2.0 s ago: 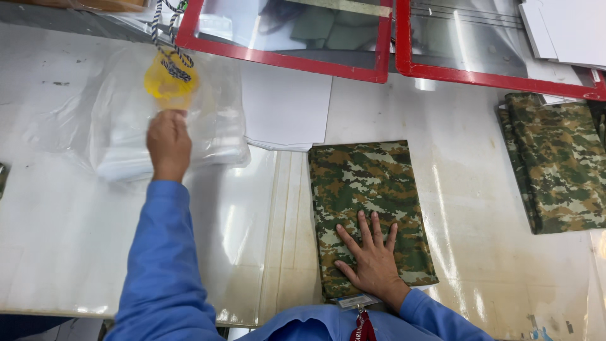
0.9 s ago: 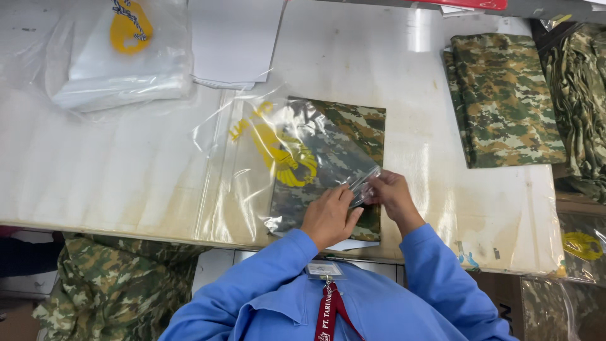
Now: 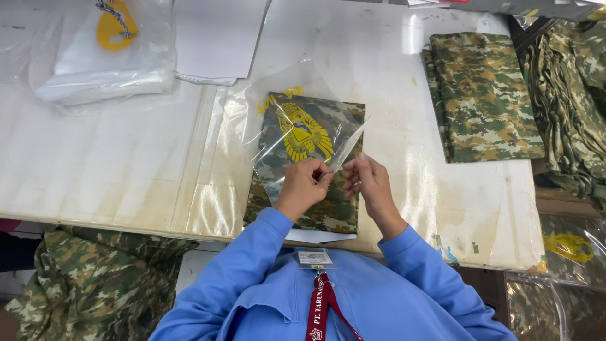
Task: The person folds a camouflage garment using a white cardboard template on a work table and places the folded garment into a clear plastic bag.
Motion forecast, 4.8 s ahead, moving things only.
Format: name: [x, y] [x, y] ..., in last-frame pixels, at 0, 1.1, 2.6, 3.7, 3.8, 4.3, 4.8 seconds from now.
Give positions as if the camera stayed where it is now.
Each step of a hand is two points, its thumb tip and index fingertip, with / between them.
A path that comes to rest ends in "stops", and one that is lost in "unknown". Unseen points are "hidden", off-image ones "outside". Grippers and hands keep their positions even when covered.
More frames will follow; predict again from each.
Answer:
clear plastic bag with yellow logo: [298, 131] [285, 129] [321, 122] [307, 42] [303, 38] [298, 53] [302, 50]
left hand: [331, 180]/[331, 180] [303, 145]/[304, 159] [308, 189]/[287, 162] [295, 102]/[285, 65] [294, 115]/[289, 76] [281, 154]/[290, 129] [333, 120]/[351, 89]
right hand: [362, 158]/[346, 172] [315, 159]/[331, 171] [318, 157]/[315, 137] [317, 93]/[329, 91] [317, 91]/[329, 57] [320, 118]/[322, 83] [372, 122]/[386, 112]

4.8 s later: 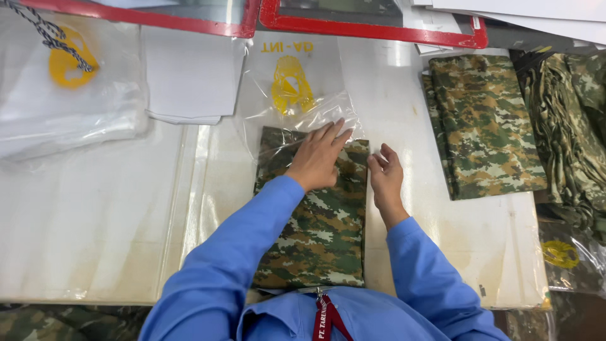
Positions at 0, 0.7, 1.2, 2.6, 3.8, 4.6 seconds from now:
folded camouflage garment: [312, 210] [306, 210] [304, 207] [305, 223] [307, 180] [412, 165]
clear plastic bag with yellow logo: [294, 95] [292, 95] [301, 99] [305, 214] [306, 187] [412, 176]
left hand: [332, 171]/[350, 137] [350, 134]/[350, 138] [338, 163]/[341, 162] [247, 311]/[238, 314] [263, 277]/[263, 244] [320, 296]/[319, 260]
right hand: [372, 165]/[386, 151] [357, 161]/[357, 147] [360, 162]/[360, 155] [372, 302]/[376, 304] [369, 247]/[370, 251] [472, 237]/[482, 231]

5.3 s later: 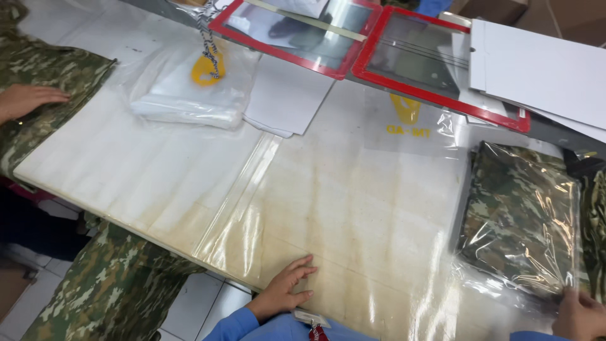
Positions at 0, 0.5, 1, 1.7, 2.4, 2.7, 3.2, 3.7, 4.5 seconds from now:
handful of small white packets: hidden hidden outside outside outside outside [287, 112] [332, 112] [329, 121]
left hand: [311, 299]/[318, 275] [299, 300]/[310, 274] [174, 194]/[179, 192] [188, 178]/[187, 174] [172, 139]/[178, 146] [182, 172]/[181, 167] [181, 174]/[184, 169] [261, 241]/[253, 210] [244, 240]/[240, 227]
right hand: [571, 290]/[568, 291] [366, 231]/[365, 224] [173, 180]/[169, 177] outside outside outside [280, 103]/[282, 99] [325, 121]/[328, 117] [311, 137]/[314, 120]

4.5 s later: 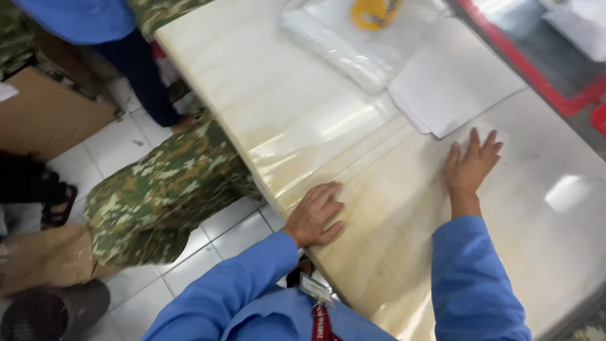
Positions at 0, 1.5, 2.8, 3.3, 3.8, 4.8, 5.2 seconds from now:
camouflage T-shirt: [166, 194] [123, 180] [417, 251] [431, 230] [404, 231] [413, 239] [413, 243]
left hand: [345, 229]/[343, 211] [71, 129]/[87, 129] [455, 141]/[423, 139] [404, 154]/[411, 126] [296, 190]/[289, 152] [380, 125]/[375, 108] [387, 118]/[389, 118]
right hand: [457, 151]/[475, 135] [143, 217]/[141, 215] [575, 312]/[577, 310] [569, 308]/[604, 313] outside [590, 338]/[596, 336] [586, 336]/[577, 329]

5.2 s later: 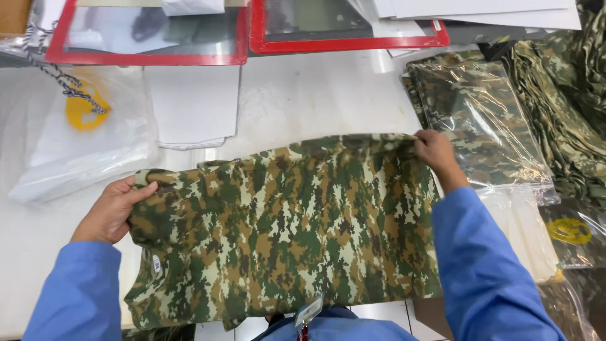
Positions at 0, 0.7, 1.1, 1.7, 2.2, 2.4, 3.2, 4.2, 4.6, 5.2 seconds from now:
camouflage T-shirt: [289, 227] [255, 235] [224, 243] [276, 227] [289, 215] [292, 209] [289, 212] [289, 212] [289, 212] [293, 207]
white cardboard template: [478, 9] [478, 9] [478, 9] [478, 9] [478, 9] [478, 9] outside [335, 120] [292, 229] [313, 210]

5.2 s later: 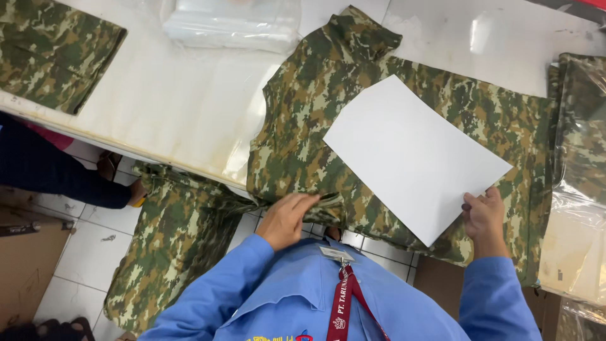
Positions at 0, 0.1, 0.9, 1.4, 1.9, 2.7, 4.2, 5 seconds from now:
camouflage T-shirt: [393, 147] [393, 146] [403, 152] [403, 152] [403, 152] [403, 152] [403, 152] [416, 139]
white cardboard template: [415, 156] [419, 154] [385, 172] [384, 172] [383, 172] [383, 157] [336, 143] [331, 139]
left hand: [302, 222]/[318, 204] [300, 240]/[311, 229] [247, 137]/[248, 139] [255, 143]/[255, 146] [238, 120]/[234, 122] [218, 300]/[223, 292] [315, 134]/[310, 119] [331, 118]/[308, 101]
right hand: [468, 199]/[477, 188] [471, 197]/[481, 190] [447, 192]/[453, 175] [446, 192]/[450, 176] [445, 192]/[449, 180] [447, 179]/[451, 165] [400, 152]/[405, 137] [376, 32]/[387, 19]

